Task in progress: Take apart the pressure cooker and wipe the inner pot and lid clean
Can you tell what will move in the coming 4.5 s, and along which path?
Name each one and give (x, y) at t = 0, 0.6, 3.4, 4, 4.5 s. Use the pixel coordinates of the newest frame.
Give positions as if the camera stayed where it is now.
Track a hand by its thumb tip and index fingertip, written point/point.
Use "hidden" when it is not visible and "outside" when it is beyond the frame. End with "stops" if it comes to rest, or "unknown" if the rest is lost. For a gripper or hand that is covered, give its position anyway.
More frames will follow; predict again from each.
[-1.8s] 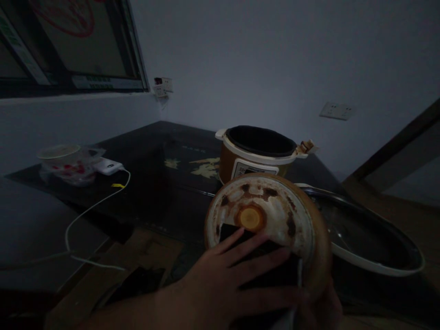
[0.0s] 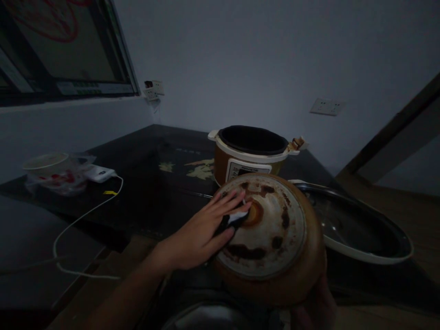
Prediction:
brown metal inner pot: (267, 240) (266, 240) (255, 241) (255, 243) (255, 231)
black cloth with white edge: (230, 223) (260, 241) (204, 190) (256, 182) (271, 253)
left hand: (235, 231)/(251, 205) (271, 258)/(296, 226) (203, 185)/(211, 181) (270, 187)/(282, 173) outside
right hand: (312, 273)/(306, 260) (307, 277)/(305, 260) (299, 278)/(296, 256) (301, 280)/(295, 256) (301, 272)/(290, 258)

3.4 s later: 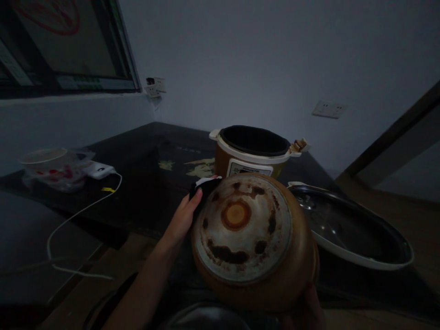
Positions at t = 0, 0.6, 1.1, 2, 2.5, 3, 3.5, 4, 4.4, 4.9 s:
brown metal inner pot: (254, 243) (255, 246) (255, 233) hidden hidden (175, 215) (152, 177) (166, 172) stops
black cloth with white edge: (204, 191) (258, 184) (272, 257) (174, 215) (175, 231) (154, 290) (150, 255) (132, 231) (145, 223) (150, 221)
left hand: (204, 185)/(212, 181) (272, 189)/(284, 176) outside (163, 200)/(175, 195) (178, 221)/(183, 205) (157, 263)/(159, 253) (147, 247)/(152, 240) (127, 230)/(132, 218) (138, 219)/(138, 207) (144, 217)/(142, 205)

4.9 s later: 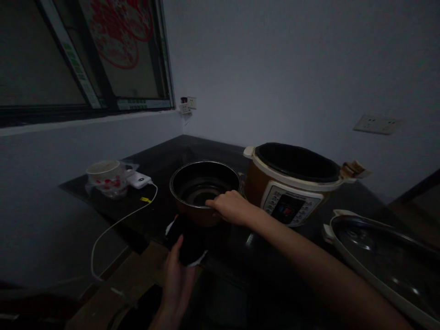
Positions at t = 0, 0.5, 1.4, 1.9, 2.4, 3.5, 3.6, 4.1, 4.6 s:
black cloth with white edge: (187, 241) (186, 241) (268, 263) (358, 298) outside outside outside outside (421, 316)
pressure cooker lid: (390, 268) (390, 268) (390, 268) (390, 268) (389, 267) (351, 291) (343, 293) (312, 280) (301, 277)
left hand: (183, 237)/(180, 222) (182, 238)/(181, 226) (268, 262)/(264, 247) (354, 295)/(352, 279) (345, 250)/(346, 249) (359, 296)/(321, 245) (351, 306)/(308, 247) (302, 296)/(271, 244) (285, 290)/(259, 247)
right hand: (214, 214)/(208, 207) (213, 212)/(207, 203) (286, 302)/(292, 269) (361, 315)/(355, 298) outside outside outside outside (431, 310)/(423, 305)

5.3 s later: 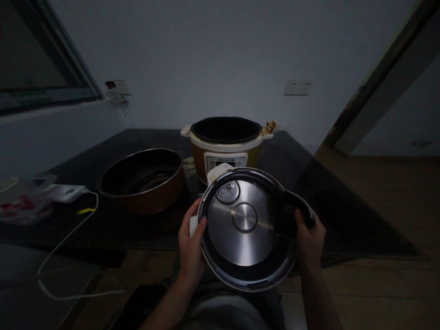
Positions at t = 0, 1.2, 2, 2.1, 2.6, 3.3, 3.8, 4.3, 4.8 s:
black cloth with white edge: (292, 214) (250, 214) (247, 213) (240, 222) (230, 216) (233, 253) (267, 256) (273, 221) (248, 196)
right hand: (296, 209)/(295, 208) (244, 229)/(237, 204) (234, 227)/(233, 204) (233, 238)/(225, 212) (226, 233)/(213, 207) (238, 276)/(218, 246) (271, 275)/(256, 251) (277, 233)/(267, 214) (247, 208)/(238, 187)

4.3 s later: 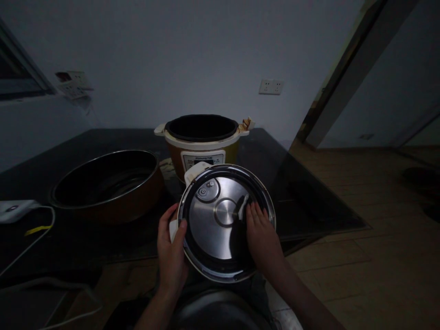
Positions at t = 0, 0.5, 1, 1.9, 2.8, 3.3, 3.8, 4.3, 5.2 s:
black cloth with white edge: (252, 213) (228, 192) (234, 195) (211, 248) (246, 203) (222, 190) (220, 190) (209, 194) (223, 209)
right hand: (255, 224)/(246, 207) (227, 204)/(217, 184) (238, 205)/(224, 186) (221, 276)/(199, 239) (248, 214)/(243, 198) (219, 201)/(214, 184) (225, 199)/(215, 187) (212, 204)/(204, 186) (223, 222)/(205, 210)

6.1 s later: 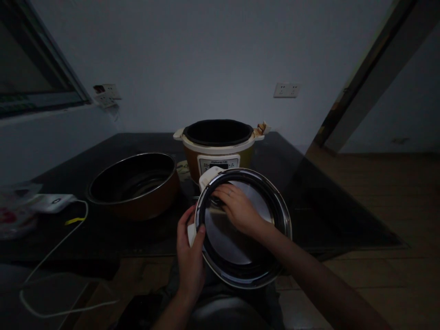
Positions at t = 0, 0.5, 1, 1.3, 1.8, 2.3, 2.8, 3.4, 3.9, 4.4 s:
black cloth with white edge: (220, 196) (249, 199) (264, 198) (231, 185) (213, 207) (209, 207) (213, 251) (250, 284) (295, 243) (295, 239)
left hand: (203, 223)/(191, 210) (203, 221)/(191, 209) (203, 222)/(190, 209) (202, 221)/(191, 209) (196, 224)/(194, 210) (188, 226)/(193, 212) (195, 224)/(195, 210) (205, 222)/(197, 213) stops
right hand: (226, 202)/(211, 196) (255, 207)/(243, 192) (266, 202)/(253, 182) (243, 196)/(227, 179) (225, 221)/(202, 205) (214, 223)/(201, 201) (220, 275)/(202, 238) (264, 301)/(237, 283) (303, 252)/(283, 249) (296, 250)/(282, 246)

